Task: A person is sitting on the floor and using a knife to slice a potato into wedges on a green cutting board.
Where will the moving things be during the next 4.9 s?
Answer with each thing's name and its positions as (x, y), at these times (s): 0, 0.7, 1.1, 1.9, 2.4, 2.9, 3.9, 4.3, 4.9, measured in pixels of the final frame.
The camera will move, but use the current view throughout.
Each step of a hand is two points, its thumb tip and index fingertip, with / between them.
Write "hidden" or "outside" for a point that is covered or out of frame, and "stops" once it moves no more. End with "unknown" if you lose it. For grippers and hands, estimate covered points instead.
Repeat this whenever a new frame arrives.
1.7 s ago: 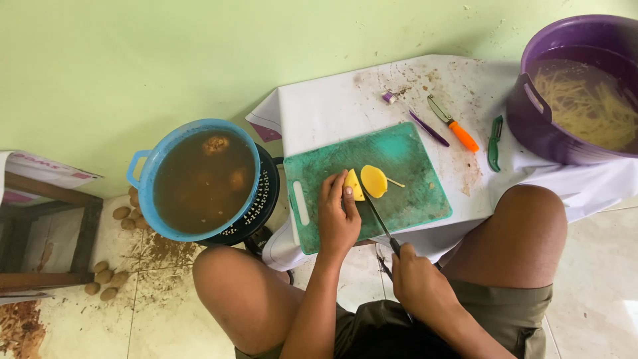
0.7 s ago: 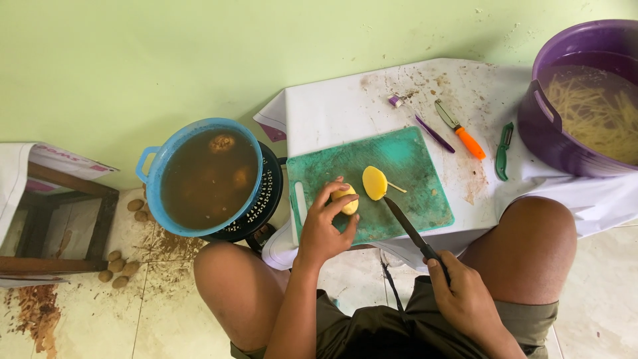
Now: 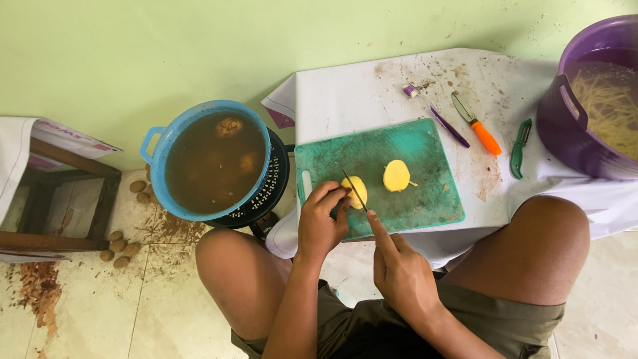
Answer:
black-handled knife: (367, 211) (359, 209) (356, 204) (409, 241) (472, 224) (368, 222) (366, 208) stops
peeled potato half: (354, 191) (346, 195) (345, 195) (352, 190) (356, 174) stops
peeled potato half: (397, 176) (397, 176) (397, 176) (397, 176) (411, 183) (323, 193) (348, 196) stops
left hand: (346, 203)/(348, 193) (337, 205)/(345, 199) (341, 205)/(345, 199) (353, 203)/(353, 182) (398, 193)/(411, 171) (324, 204)/(325, 186) (344, 210)/(348, 200) stops
right hand: (383, 250)/(374, 214) (379, 248)/(364, 211) (373, 241)/(363, 206) (431, 286)/(419, 246) (479, 256)/(482, 219) (391, 257)/(378, 222) (397, 243)/(377, 212) (397, 240)/(373, 210) (395, 238)/(371, 207)

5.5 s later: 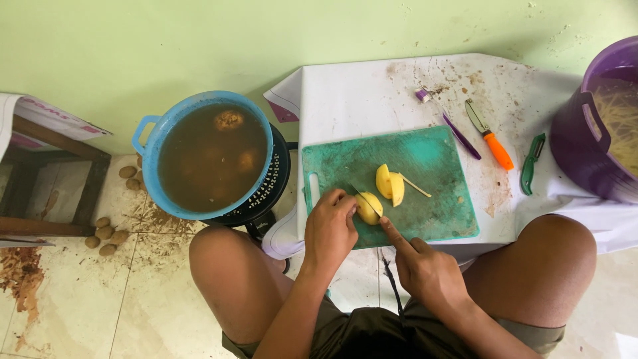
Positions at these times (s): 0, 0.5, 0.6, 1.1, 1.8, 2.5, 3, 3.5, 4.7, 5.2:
black-handled knife: (379, 215) (386, 230) (396, 242) (432, 221) (380, 198) (377, 204) (381, 204) (376, 197) (347, 199) (342, 197)
thin potato strip: (416, 186) (416, 186) (416, 186) (416, 186) (416, 186) (423, 193) outside hidden hidden hidden
peeled potato wedge: hidden hidden (398, 221) (398, 221) (398, 221) (398, 221) (398, 221) (398, 221) (412, 154) (346, 158)
left hand: (346, 213)/(353, 211) (365, 218)/(367, 197) (366, 216)/(367, 195) (366, 218)/(376, 201) (382, 208)/(374, 198) (378, 208)/(372, 206) (383, 212)/(374, 206) (378, 208)/(374, 199) (347, 203)/(345, 204) (341, 202)/(339, 202)
right hand: (404, 251)/(386, 219) (408, 273)/(396, 236) (420, 292)/(409, 253) (438, 251)/(441, 221) (388, 229)/(385, 202) (438, 200)/(436, 202) outside outside (418, 161)/(418, 149) (366, 166)/(360, 145)

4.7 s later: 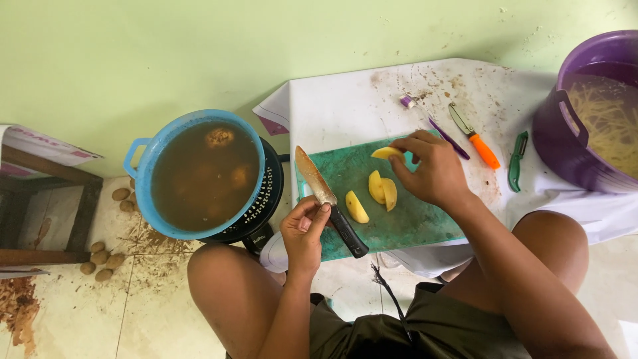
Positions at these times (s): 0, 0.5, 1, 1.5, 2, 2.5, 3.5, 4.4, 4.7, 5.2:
black-handled knife: (330, 202) (325, 201) (324, 202) (323, 203) (335, 201) (389, 216) (360, 222) (357, 225) (355, 222) (352, 219)
peeled potato half: (383, 189) (383, 189) (370, 184) (365, 161) (350, 154) stops
peeled potato half: (356, 206) (356, 206) (356, 206) (356, 206) (356, 206) (349, 206) (349, 213) (347, 214) (346, 213) (343, 207)
peeled potato wedge: (387, 153) (324, 162) stops
left hand: (330, 206)/(328, 207) (324, 205)/(322, 205) (324, 207)/(323, 204) (323, 208)/(321, 205) (337, 205)/(334, 207) (364, 224)/(350, 190) (339, 221)/(348, 209) (335, 226)/(347, 211) (335, 225)/(346, 214) (344, 219)/(343, 221)
right hand: (393, 159)/(392, 147) (346, 169)/(338, 149) (370, 191)/(363, 168) (370, 174)/(362, 151) (356, 212)/(351, 184) (395, 238)/(391, 220) (381, 262)/(368, 228) (377, 268)/(365, 229) (374, 261)/(362, 225) (369, 256)/(358, 222)

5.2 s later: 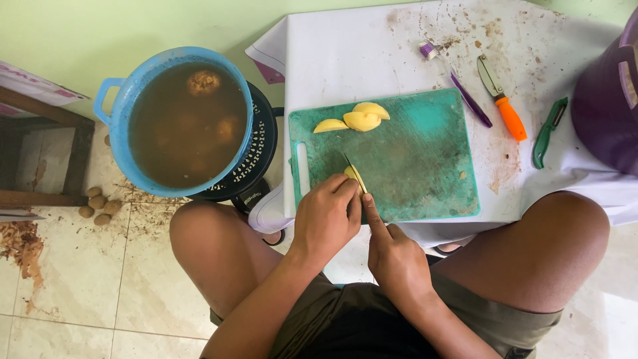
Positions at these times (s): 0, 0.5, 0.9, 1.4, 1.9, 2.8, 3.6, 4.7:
black-handled knife: (364, 192) (377, 222) (367, 196) (389, 210) (388, 205) (385, 207) (368, 205) (376, 224)
half-moon potato slice: hidden hidden (354, 156) (372, 169) (371, 176) (396, 160) stops
left hand: (354, 195)/(352, 197) (352, 193)/(356, 187) (350, 198)/(356, 193) (344, 203)/(357, 189) stops
right hand: (379, 235)/(371, 197) (396, 273)/(387, 232) (381, 239)/(376, 200) (405, 261)/(397, 217) (403, 256)/(396, 212) (402, 255)/(392, 211) (385, 254)/(377, 211) (395, 276)/(387, 232)

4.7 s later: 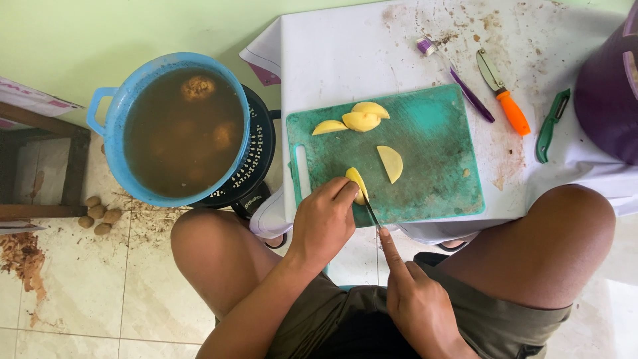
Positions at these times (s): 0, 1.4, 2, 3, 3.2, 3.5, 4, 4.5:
black-handled knife: (377, 223) (366, 205) (361, 200) (379, 214) (373, 210) (392, 208) (377, 214) (374, 209)
left hand: (345, 204)/(354, 190) (346, 208)/(354, 190) (351, 201)/(351, 182) (346, 201)/(349, 184) (344, 200)/(347, 189) (338, 204)/(358, 180) (359, 202)/(352, 203) (351, 202)/(353, 208)
right hand: (397, 275)/(387, 231) (386, 260)/(375, 212) (382, 249)/(370, 205) (400, 266)/(390, 219) (394, 261)/(382, 215) (411, 260)/(400, 212) (394, 263)/(385, 218) (393, 262)/(383, 214)

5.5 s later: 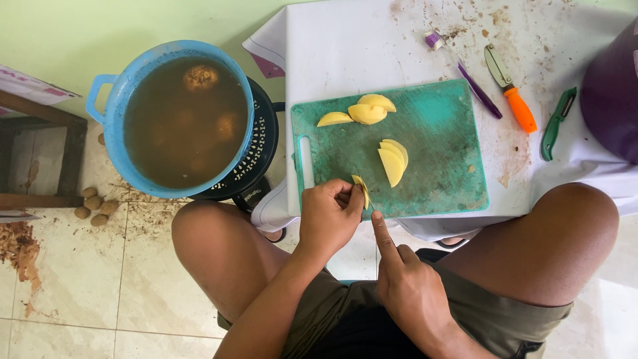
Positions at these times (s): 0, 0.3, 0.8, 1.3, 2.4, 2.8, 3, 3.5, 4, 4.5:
black-handled knife: (373, 207) (370, 201) (392, 219) (380, 211) (371, 202) (377, 215) (401, 213) (377, 211) stops
right hand: (390, 262)/(380, 213) (391, 251)/(378, 206) (408, 269)/(402, 224) (396, 263)/(388, 215) (389, 255)/(379, 208) (394, 266)/(387, 221) (414, 266)/(412, 217) (392, 265)/(387, 216) (390, 261)/(382, 215) (389, 268)/(384, 219)

